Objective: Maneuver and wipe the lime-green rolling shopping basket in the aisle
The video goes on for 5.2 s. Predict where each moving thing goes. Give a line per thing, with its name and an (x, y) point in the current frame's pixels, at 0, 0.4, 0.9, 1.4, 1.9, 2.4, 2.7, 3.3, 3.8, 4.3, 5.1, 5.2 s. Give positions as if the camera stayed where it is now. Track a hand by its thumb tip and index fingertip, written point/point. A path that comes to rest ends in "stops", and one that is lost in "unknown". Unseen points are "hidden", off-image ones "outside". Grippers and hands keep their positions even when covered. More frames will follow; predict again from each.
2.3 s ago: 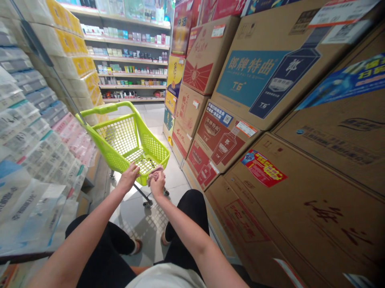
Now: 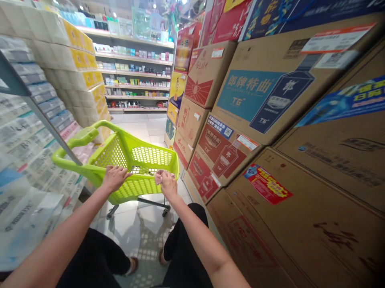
lime-green rolling shopping basket: (129, 166) (127, 168) (135, 166) (137, 166) (139, 167) stops
small pink cloth: (159, 177) (161, 179) (151, 176) (158, 171) (176, 172) (140, 172) (162, 175) (135, 172) (121, 172) (162, 176) (174, 178) (164, 177)
left hand: (131, 173)/(125, 175) (129, 175)/(124, 176) (140, 175)/(135, 176) (127, 170)/(123, 172) (131, 172)/(126, 174) (134, 174)/(129, 174) (134, 175)/(128, 175) (109, 172)/(99, 161) (108, 170)/(107, 163) (111, 174)/(107, 162) (115, 175)/(113, 169) (114, 174)/(113, 169)
right hand: (164, 179)/(161, 175) (166, 182)/(164, 180) (155, 184)/(153, 177) (162, 175)/(160, 174) (179, 174)/(177, 174) (146, 178)/(141, 174) (164, 179)/(160, 176) (138, 177)/(136, 173) (128, 179)/(124, 169) (164, 180)/(161, 176) (174, 181)/(171, 177) (168, 181)/(165, 175)

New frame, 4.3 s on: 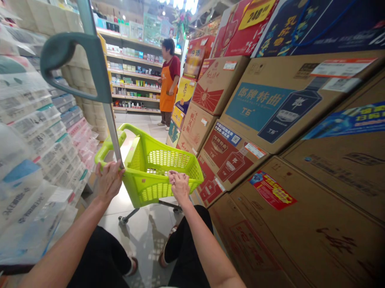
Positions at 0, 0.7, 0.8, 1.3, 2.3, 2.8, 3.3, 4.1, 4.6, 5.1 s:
small pink cloth: (171, 177) (182, 180) (173, 178) (191, 178) (189, 196) (185, 188) (184, 186) (183, 183) (183, 183) (173, 182)
left hand: (124, 171)/(121, 160) (128, 172)/(126, 167) (128, 172)/(126, 166) (121, 173)/(119, 168) (120, 173)/(117, 169) (121, 173)/(118, 169) (124, 172)/(120, 169) (127, 173)/(124, 169) (128, 173)/(124, 169) (132, 174)/(129, 170)
right hand: (173, 181)/(170, 177) (183, 183)/(180, 179) (177, 182)/(174, 176) (195, 184)/(190, 175) (196, 187)/(194, 187) (189, 190)/(188, 183) (187, 188)/(186, 180) (185, 185)/(184, 180) (184, 185)/(185, 179) unknown

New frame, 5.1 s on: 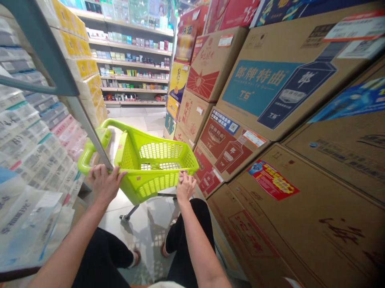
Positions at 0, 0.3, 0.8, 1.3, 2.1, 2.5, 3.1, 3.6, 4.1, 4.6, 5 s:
small pink cloth: (168, 178) (161, 177) (154, 179) (150, 179) (149, 180) (135, 182) (134, 184) (130, 185) (137, 185) (142, 188) (164, 185)
left hand: (122, 174)/(118, 170) (126, 173)/(122, 169) (129, 173)/(124, 170) (127, 172)/(123, 171) (123, 174)/(120, 171) (123, 174)/(120, 171) (122, 175)/(119, 172) (121, 176)/(120, 173) (121, 177)/(121, 173) (122, 180)/(121, 177) (122, 181)/(120, 177)

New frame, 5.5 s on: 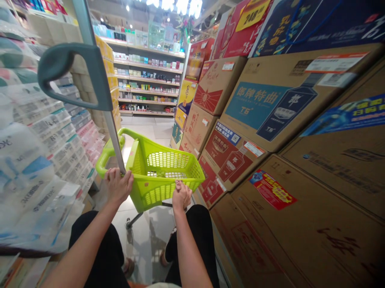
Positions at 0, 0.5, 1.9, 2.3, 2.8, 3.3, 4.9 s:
lime-green rolling shopping basket: (155, 170) (153, 169) (143, 165) (139, 164) (138, 164) (141, 165) hidden
small pink cloth: (178, 186) (180, 186) (188, 185) (176, 184) (166, 181) (165, 180) (151, 180)
left hand: (131, 177)/(130, 174) (129, 176)/(129, 173) (116, 174)/(115, 173) (111, 173)/(110, 173) (111, 173)/(109, 174) (115, 176)/(114, 175) unknown
right hand: (179, 187)/(178, 182) (180, 187)/(179, 181) (188, 185)/(189, 179) (179, 187)/(179, 180) (172, 184)/(171, 174) (169, 184)/(168, 174) (152, 183)/(149, 175)

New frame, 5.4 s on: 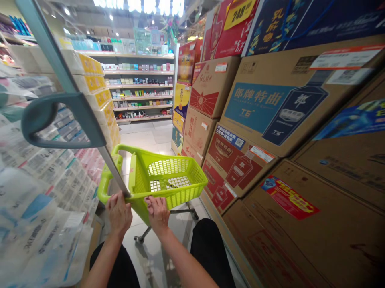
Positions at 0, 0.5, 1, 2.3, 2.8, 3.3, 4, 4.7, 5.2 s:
small pink cloth: (150, 205) (135, 204) (153, 197) (152, 212) (155, 218) (152, 201) (158, 195) (162, 199) (164, 205)
left hand: (126, 202)/(124, 191) (127, 205)/(126, 193) (114, 195)/(115, 197) (137, 205)/(139, 210) (136, 213)/(134, 211) (142, 212)/(137, 214) (151, 208)/(147, 210) (154, 209)/(150, 212) (154, 210)/(151, 213)
right hand: (151, 206)/(147, 199) (137, 206)/(134, 194) (156, 202)/(154, 188) (152, 196)/(147, 189) (153, 202)/(148, 197) (150, 204)/(152, 188) (157, 196)/(155, 192) (160, 199)/(156, 193) (164, 205)/(158, 199)

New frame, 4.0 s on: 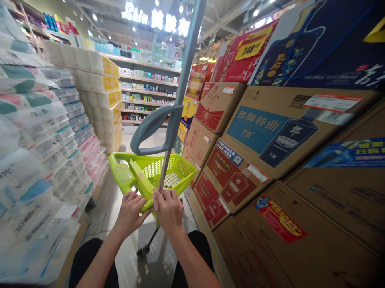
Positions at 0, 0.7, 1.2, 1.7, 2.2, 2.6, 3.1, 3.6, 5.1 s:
lime-green rolling shopping basket: (153, 178) (153, 179) (152, 180) (152, 181) (152, 181) (153, 180) (152, 180) (152, 176) (147, 172)
small pink cloth: (158, 198) (161, 201) (161, 209) (169, 209) (171, 208) (175, 209) (163, 221) (162, 220) (155, 214)
left hand: (149, 209)/(145, 211) (152, 210)/(148, 213) (152, 211)/(148, 214) (153, 214)/(149, 216) (154, 214)/(148, 217) (152, 215)/(148, 217) (156, 213)/(153, 216) (154, 193)/(151, 195) (140, 189)/(138, 192)
right hand: (157, 198)/(155, 194) (159, 201)/(156, 195) (161, 208)/(156, 201) (171, 207)/(166, 203) (172, 204)/(169, 197) (174, 200)/(172, 192) (167, 214)/(168, 198) (169, 205)/(168, 197) (164, 197)/(160, 194)

